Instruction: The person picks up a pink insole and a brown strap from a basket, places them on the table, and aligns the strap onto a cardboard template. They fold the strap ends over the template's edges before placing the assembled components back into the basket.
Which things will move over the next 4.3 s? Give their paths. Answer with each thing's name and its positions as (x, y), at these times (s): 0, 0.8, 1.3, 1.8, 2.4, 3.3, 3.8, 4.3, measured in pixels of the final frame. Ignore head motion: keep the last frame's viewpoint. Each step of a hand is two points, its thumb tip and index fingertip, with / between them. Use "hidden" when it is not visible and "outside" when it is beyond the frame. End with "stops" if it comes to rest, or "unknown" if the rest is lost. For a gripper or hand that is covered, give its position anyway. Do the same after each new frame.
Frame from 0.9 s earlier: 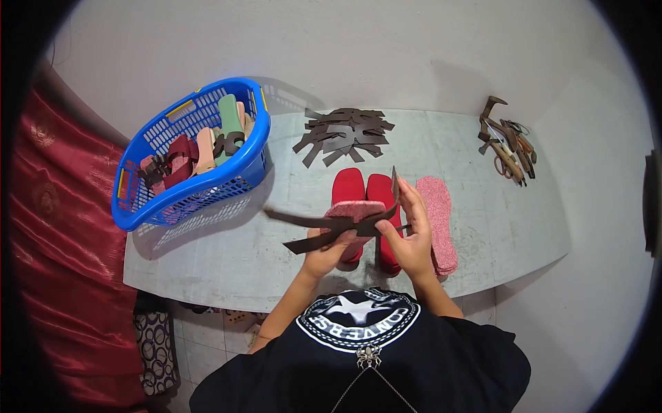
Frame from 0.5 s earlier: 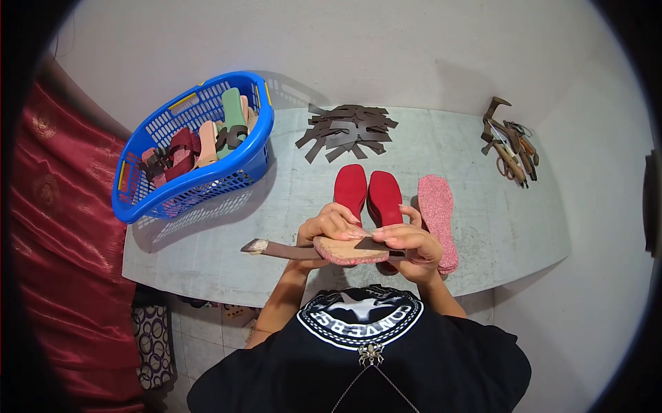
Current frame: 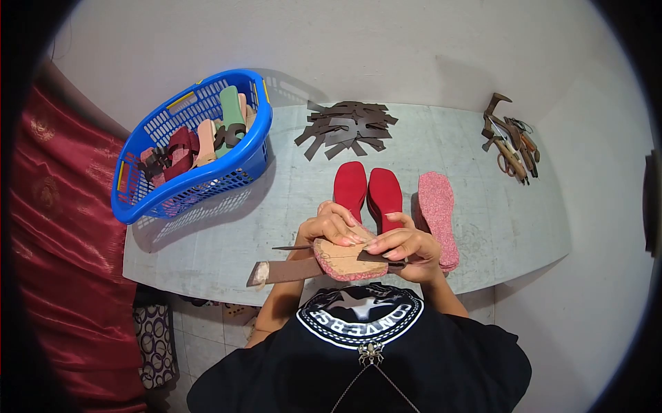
pink insole with cardboard backing: (350, 258) (357, 209) (364, 205) (370, 208) (368, 209) (364, 214) (369, 205) (379, 190)
brown H-shaped strap: (308, 267) (321, 216) (348, 243) (353, 250) (354, 255) (350, 257) (357, 254) (352, 242)
left hand: (345, 254)/(344, 247) (345, 225)/(269, 214) (349, 249)/(344, 236) (351, 254)/(346, 247) (354, 260)/(351, 254) (349, 264)/(361, 262) (349, 259)/(357, 251) (313, 223)/(339, 214)
right hand: (378, 267)/(387, 257) (372, 243)/(370, 232) (381, 246)/(373, 245) (387, 253)/(381, 254) (385, 254)/(383, 255) (383, 258)/(377, 257) (383, 260)/(378, 256) (384, 256)/(384, 253)

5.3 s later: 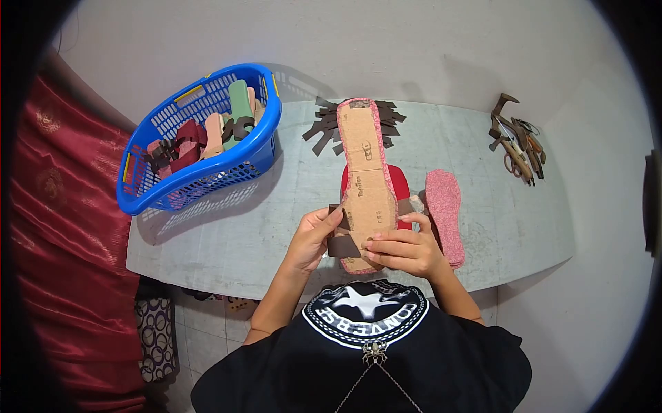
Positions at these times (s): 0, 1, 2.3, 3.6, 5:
pink insole with cardboard backing: (367, 184) (353, 177) (359, 204) (358, 223) (192, 223)
brown H-shaped strap: (345, 242) (365, 240) (368, 259) (368, 279) (163, 199)
left hand: (336, 211)/(352, 212) (335, 209)/(343, 210) (356, 246)/(352, 246) (351, 271)/(347, 265) (167, 220)/(161, 216)
right hand: (378, 256)/(372, 256) (407, 256)/(405, 238) (384, 240)/(388, 227) (372, 256)/(376, 248) (189, 202)/(184, 188)

